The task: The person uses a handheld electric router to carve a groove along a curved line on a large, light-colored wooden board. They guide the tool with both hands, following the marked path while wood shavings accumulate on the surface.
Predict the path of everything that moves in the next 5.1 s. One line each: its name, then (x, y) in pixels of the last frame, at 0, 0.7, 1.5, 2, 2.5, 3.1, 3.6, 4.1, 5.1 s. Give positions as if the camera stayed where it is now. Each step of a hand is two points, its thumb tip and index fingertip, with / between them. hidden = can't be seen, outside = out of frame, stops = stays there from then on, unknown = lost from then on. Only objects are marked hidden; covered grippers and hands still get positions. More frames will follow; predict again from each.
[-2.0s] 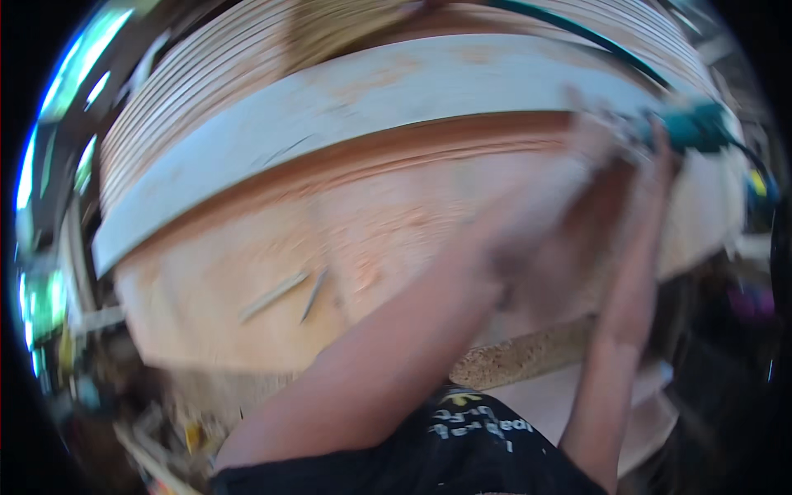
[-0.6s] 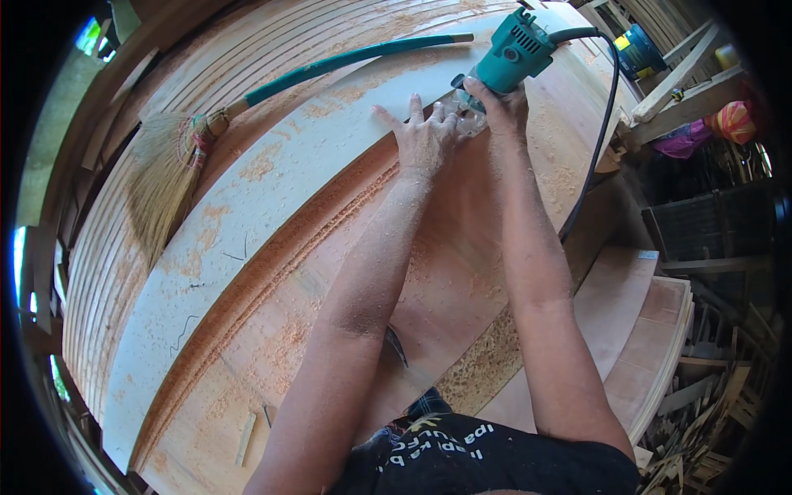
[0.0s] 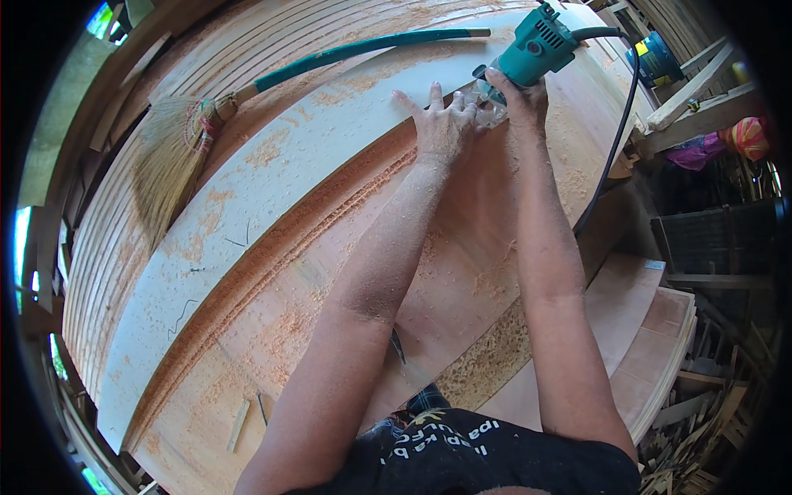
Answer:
teal handheld electric router: (530, 58) (533, 58) (539, 55) (541, 54) (543, 53) (548, 51) (550, 50) (550, 48) (542, 45)
left hand: (476, 125)/(471, 103) (481, 117)/(480, 95) (488, 110)/(491, 90) (494, 113)/(490, 86) (495, 109)/(492, 85) (501, 105)/(494, 87) (502, 101)/(498, 84) (506, 100)/(500, 82) (508, 100)/(501, 78)
right hand: (488, 74)/(509, 67) (496, 69)/(511, 65) (504, 66)/(518, 60) (507, 64)/(522, 59) (509, 63)/(525, 58) (515, 60)/(525, 56) stops

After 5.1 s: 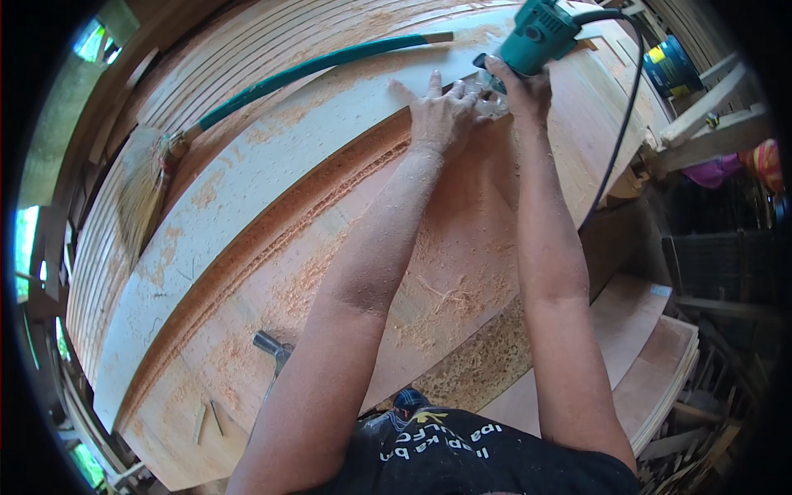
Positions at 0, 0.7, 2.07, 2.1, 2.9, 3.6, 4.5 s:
teal handheld electric router: (527, 48) (551, 52) (553, 50) (553, 50) (559, 47) (564, 44) (567, 43)
left hand: (483, 115)/(477, 89) (498, 112)/(489, 85) (505, 107)/(498, 86) (506, 108)/(498, 86) (515, 101)/(510, 79) (518, 98)/(516, 76) (525, 93)/(523, 72)
right hand: (489, 62)/(518, 60) (513, 59)/(527, 56) (516, 60)/(537, 57) (517, 59)/(537, 57) (526, 55)/(547, 55) (531, 53)/(553, 53) (537, 50)/(558, 52)

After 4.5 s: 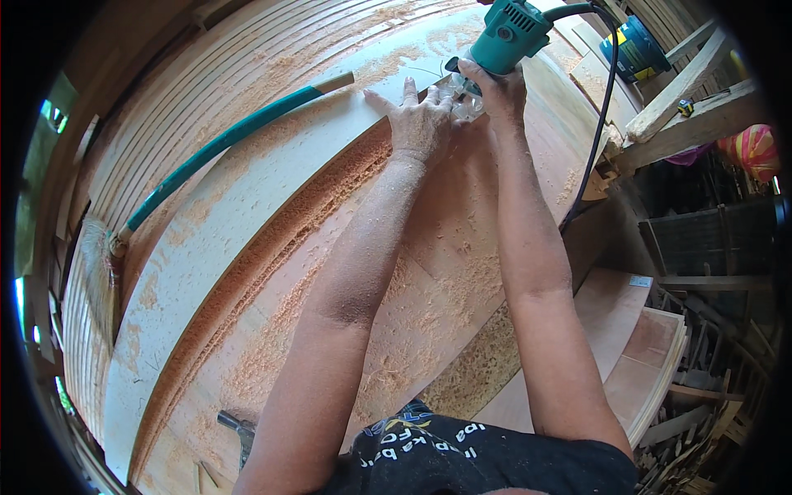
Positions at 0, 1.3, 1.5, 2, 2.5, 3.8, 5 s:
teal handheld electric router: (499, 47) (508, 43) (509, 43) (507, 43) (507, 41) (526, 41) (602, 159)
left hand: (453, 117)/(449, 92) (457, 105)/(458, 84) (457, 105)/(459, 85) (460, 106)/(461, 85) (461, 104)/(461, 83) (475, 97)/(477, 76) (489, 156)/(477, 122)
right hand: (460, 65)/(490, 59) (473, 58)/(494, 53) (474, 59)/(495, 53) (473, 59)/(485, 56) (471, 57)/(490, 55) (491, 53)/(502, 51) (613, 156)/(601, 142)

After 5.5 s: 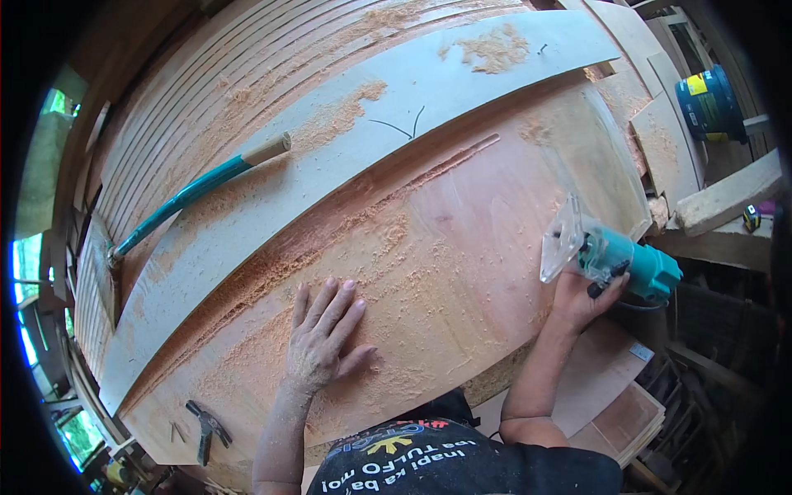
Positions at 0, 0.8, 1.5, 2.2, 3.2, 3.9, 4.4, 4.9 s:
teal handheld electric router: (615, 259) (617, 259) (621, 267) hidden (639, 232) (584, 102) (562, 84) (557, 83)
left hand: (369, 347)/(361, 302) (507, 271)/(506, 236) (504, 272)/(503, 253) (536, 248)/(532, 243) (503, 225)/(498, 224) (445, 144)/(437, 126) (495, 169)/(484, 125) (492, 165)/(483, 130)
right hand: (624, 279)/(620, 242) (633, 277)/(627, 239) (634, 291)/(627, 250) (632, 211)/(627, 192) (625, 224)/(629, 213) (537, 103)/(558, 90) (507, 94)/(544, 86) (503, 96)/(546, 91)

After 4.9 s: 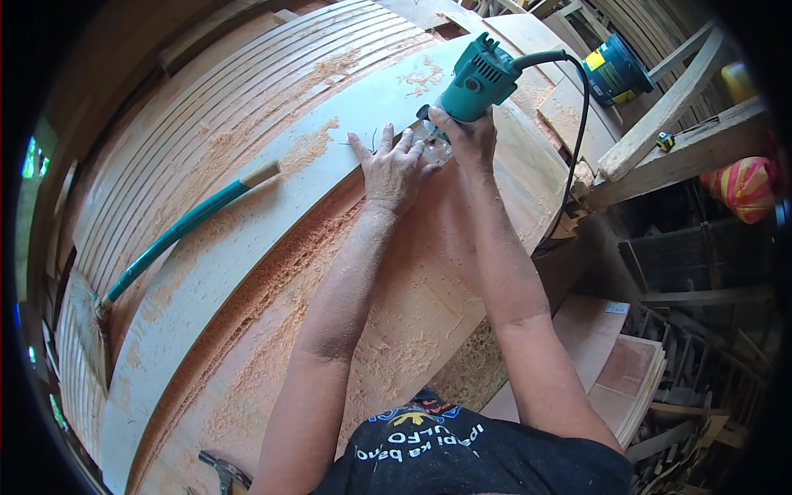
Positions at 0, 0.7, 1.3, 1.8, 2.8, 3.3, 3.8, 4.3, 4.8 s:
teal handheld electric router: (470, 93) (476, 89) (481, 84) (486, 83) (493, 77) (498, 74) (502, 72) (505, 69) (509, 67)
left hand: (434, 167)/(421, 142) (440, 161)/(428, 137) (447, 155)/(436, 129) (453, 153)/(439, 126) (462, 145)/(447, 118) unknown
right hand: (433, 111)/(463, 101) (440, 106)/(469, 97) (446, 101)/(474, 92) (451, 98)/(476, 89) (459, 92)/(483, 83) (464, 88)/(487, 80) (470, 84)/(488, 77) (473, 83)/(490, 76) (477, 81)/(491, 74)

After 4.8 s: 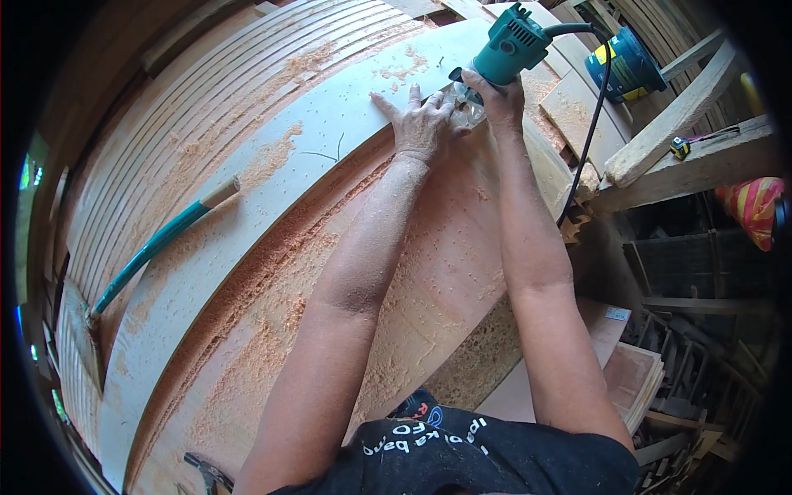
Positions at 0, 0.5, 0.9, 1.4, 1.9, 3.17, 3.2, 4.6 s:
teal handheld electric router: (502, 57) (507, 55) (509, 54) (510, 54) (511, 53) (515, 50) (516, 51) (567, 113)
right hand: (464, 74)/(482, 66) (469, 72)/(487, 63) (472, 70)/(488, 62) (472, 69)/(489, 60) (474, 69)/(489, 60) (479, 65)/(493, 59) (481, 65)/(494, 59) (559, 99)/(558, 97)

